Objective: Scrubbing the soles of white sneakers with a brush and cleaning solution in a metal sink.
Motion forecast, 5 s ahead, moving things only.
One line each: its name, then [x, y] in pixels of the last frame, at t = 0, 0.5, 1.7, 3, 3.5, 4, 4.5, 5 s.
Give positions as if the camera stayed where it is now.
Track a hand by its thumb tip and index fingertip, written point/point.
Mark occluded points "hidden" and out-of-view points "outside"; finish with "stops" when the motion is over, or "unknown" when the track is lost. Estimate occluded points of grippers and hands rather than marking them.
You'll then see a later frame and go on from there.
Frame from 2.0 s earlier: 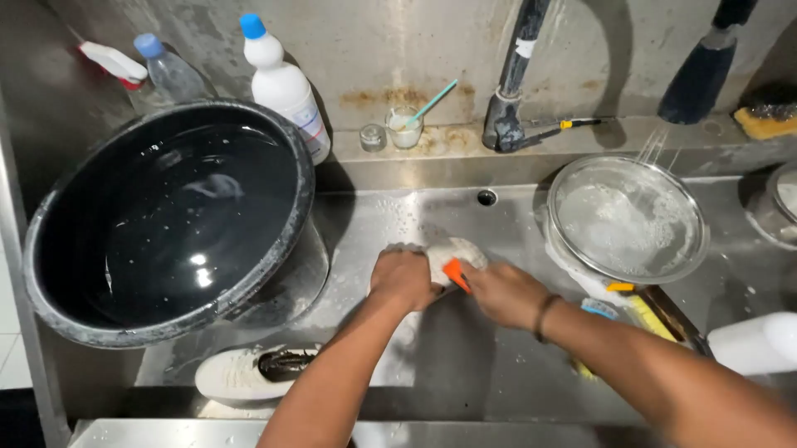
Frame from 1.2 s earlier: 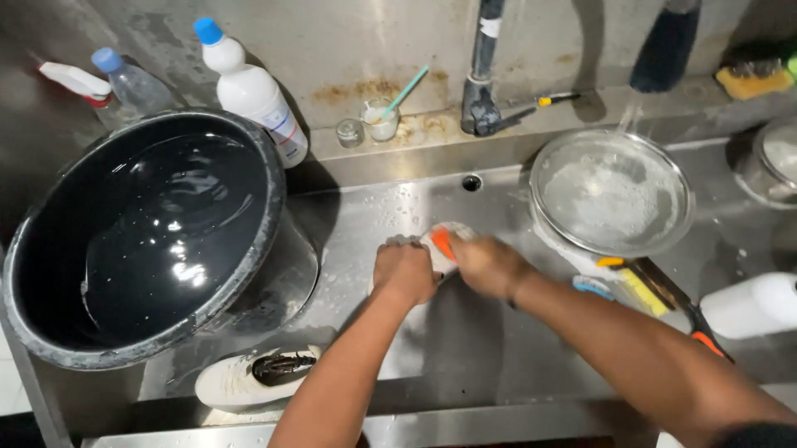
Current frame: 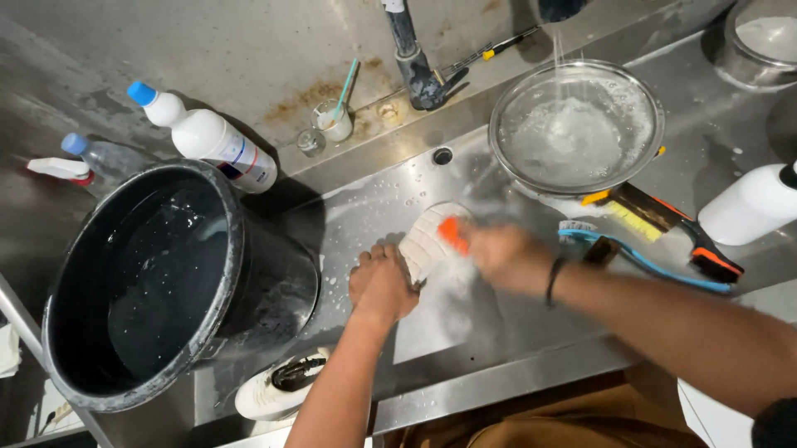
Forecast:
orange and black scrub brush: [460, 236] [424, 232] [404, 216] [431, 243] [402, 229] [434, 248] [404, 227] [438, 251]
left hand: [420, 289]/[388, 253] [424, 276]/[400, 254] [412, 260]/[395, 250] [425, 282]/[395, 257] [425, 283]/[397, 258] [415, 272]/[398, 251] stops
right hand: [469, 247]/[467, 239] [435, 239]/[421, 227] [409, 220]/[396, 209] [450, 247]/[429, 234] [420, 243]/[402, 223] [451, 257]/[433, 243] [420, 236]/[408, 226] [461, 259]/[441, 246]

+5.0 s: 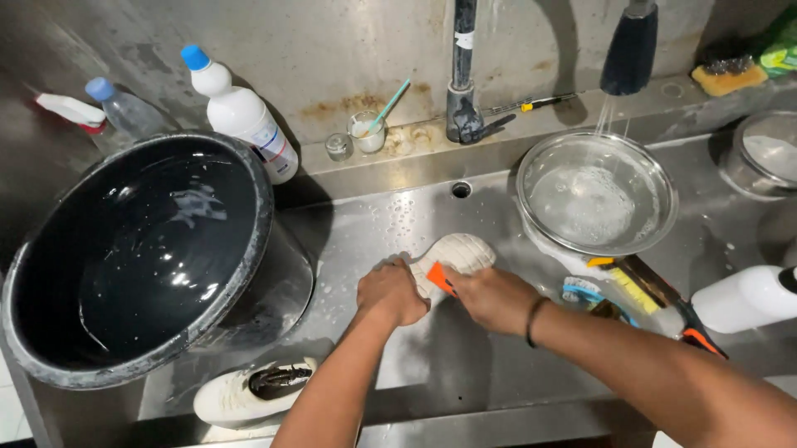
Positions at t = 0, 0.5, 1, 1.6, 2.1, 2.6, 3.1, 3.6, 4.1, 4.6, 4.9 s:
orange and black scrub brush: [445, 280] [432, 253] [583, 189] [433, 253] [433, 261] [428, 267] [422, 260] [418, 260] [608, 201] [424, 263] [422, 257]
left hand: [424, 300]/[401, 271] [430, 301]/[404, 271] [427, 311]/[401, 264] [431, 299]/[407, 272] [425, 296]/[405, 272] [418, 299]/[395, 275] [414, 296]/[398, 270] [413, 299]/[396, 274] [417, 300]/[392, 254] [417, 295]/[393, 271] [415, 298]/[393, 271]
right hand: [467, 293]/[447, 275] [445, 263]/[428, 238] [582, 195]/[581, 191] [444, 266]/[429, 240] [450, 274]/[431, 253] [441, 281]/[425, 259] [423, 267]/[412, 247] [432, 273]/[415, 250] [626, 206]/[600, 193] [439, 274]/[419, 255] [433, 268]/[418, 248]

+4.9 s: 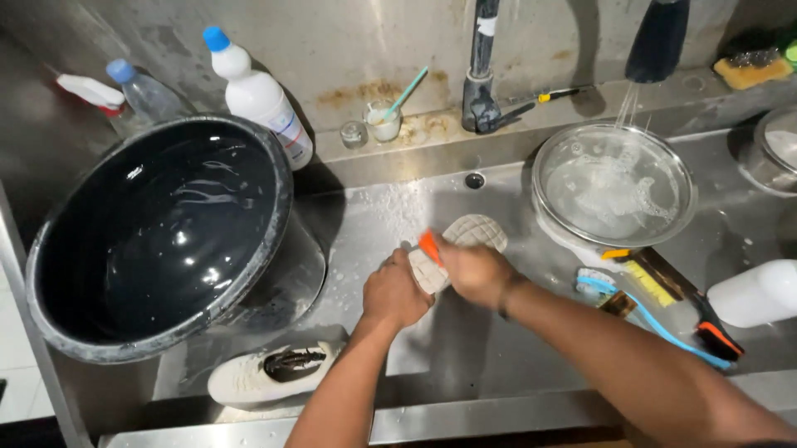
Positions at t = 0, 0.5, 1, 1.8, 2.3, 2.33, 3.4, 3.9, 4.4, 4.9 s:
white sneaker: [432, 266] [436, 268] [439, 259] [451, 256] [448, 247] [450, 243] [441, 259] [458, 286] [452, 281] [431, 270]
orange and black scrub brush: [433, 250] [435, 248] [449, 275] [581, 193] [444, 263] [448, 263] [432, 241] [606, 189] [478, 245] [580, 187]
left hand: [425, 291]/[403, 263] [427, 293]/[409, 268] [427, 291]/[406, 267] [439, 289]/[409, 241] [439, 275]/[409, 258] [439, 275]/[411, 258] [442, 276]/[416, 254] [408, 298]/[422, 255] [422, 260]/[423, 264] [450, 302]/[413, 252]
right hand: [444, 260]/[430, 241] [446, 257]/[430, 236] [467, 290]/[445, 261] [593, 196]/[578, 183] [464, 291]/[452, 267] [465, 281]/[450, 259] [440, 265]/[430, 238] [607, 197]/[616, 202] [482, 266]/[484, 228] [580, 199]/[582, 178]

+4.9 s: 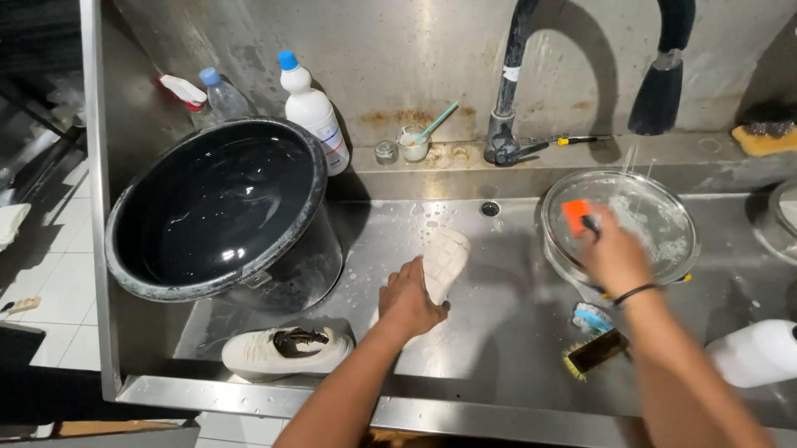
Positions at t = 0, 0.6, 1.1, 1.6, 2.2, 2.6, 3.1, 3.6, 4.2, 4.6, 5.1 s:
white sneaker: [433, 276] [414, 263] [410, 271] [414, 281] [420, 289] [411, 288] [398, 287] [411, 288] [404, 281] [401, 289] [403, 288]
orange and black scrub brush: [585, 223] [480, 276] [457, 249] [454, 262] [454, 260] [455, 267] [603, 247] [478, 273] [467, 280] [453, 265] [448, 251]
left hand: [446, 307]/[420, 258] [441, 286]/[431, 259] [436, 280]/[427, 265] [444, 290]/[425, 265] [445, 284]/[434, 277] [446, 289]/[432, 274] [409, 313]/[409, 264] [449, 290]/[436, 268] [433, 286]/[423, 272] [433, 293]/[418, 276] [444, 297]/[423, 268]
right hand: [584, 234]/[589, 215] [495, 288]/[482, 268] [464, 271]/[458, 270] [455, 264]/[458, 268] [457, 257]/[461, 263] [459, 268]/[458, 274] [595, 248]/[597, 244] [491, 294]/[480, 256] [477, 290]/[467, 268] [454, 276]/[458, 281] [456, 260]/[461, 262]

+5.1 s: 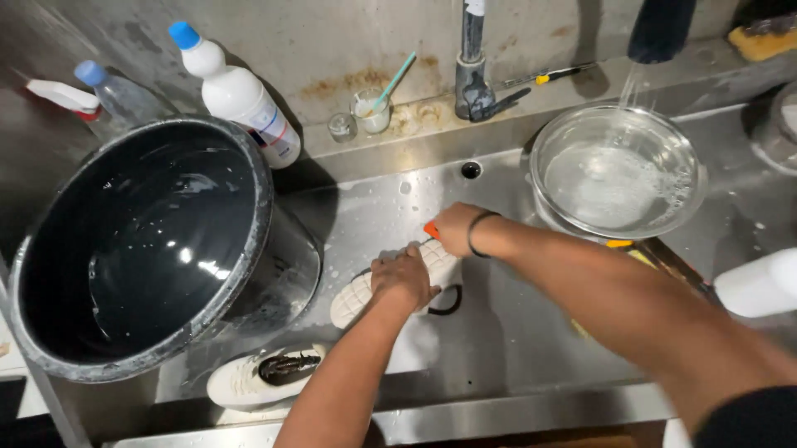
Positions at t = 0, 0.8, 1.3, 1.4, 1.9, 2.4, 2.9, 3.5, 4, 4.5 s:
white sneaker: [392, 283] [384, 290] [379, 289] [374, 293] [371, 287] [374, 290] [374, 293] [374, 294] [380, 291] [397, 286]
orange and black scrub brush: [435, 230] [579, 194] [498, 263] [472, 264] [434, 242] [436, 248] [423, 239] [440, 254] [415, 231] [579, 186]
left hand: [439, 285]/[410, 254] [453, 305]/[424, 270] [448, 290]/[420, 258] [440, 293]/[414, 258] [422, 277]/[404, 258] [437, 281]/[409, 255] [436, 276]/[407, 254] [436, 273]/[406, 256] [437, 277]/[404, 257] [457, 289]/[429, 248]
right hand: [445, 240]/[450, 239] [587, 208]/[582, 187] [510, 270]/[490, 249] [486, 272]/[470, 253] [440, 249]/[444, 249] [451, 261]/[449, 254] [431, 250]/[432, 251] [453, 269]/[456, 268] [424, 241]/[430, 244] [601, 192]/[574, 173]

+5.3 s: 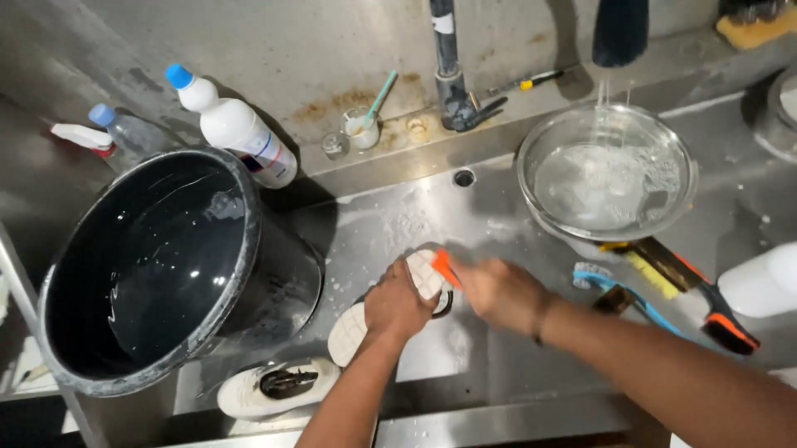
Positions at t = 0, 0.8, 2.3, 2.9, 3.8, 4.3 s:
white sneaker: [386, 307] [398, 301] [437, 308] [450, 331] [439, 323] [438, 325]
orange and black scrub brush: [448, 269] [574, 188] [441, 225] [608, 169] [433, 282] [451, 275]
left hand: [434, 292]/[400, 264] [448, 295]/[409, 258] [399, 243]/[401, 247] [423, 265]/[426, 276] [411, 246]/[418, 246] [413, 245]/[410, 244]
right hand: [456, 259]/[440, 238] [608, 196]/[563, 178] [437, 247]/[432, 259] [638, 194]/[617, 177] [437, 253]/[457, 270] [462, 252]/[480, 260]

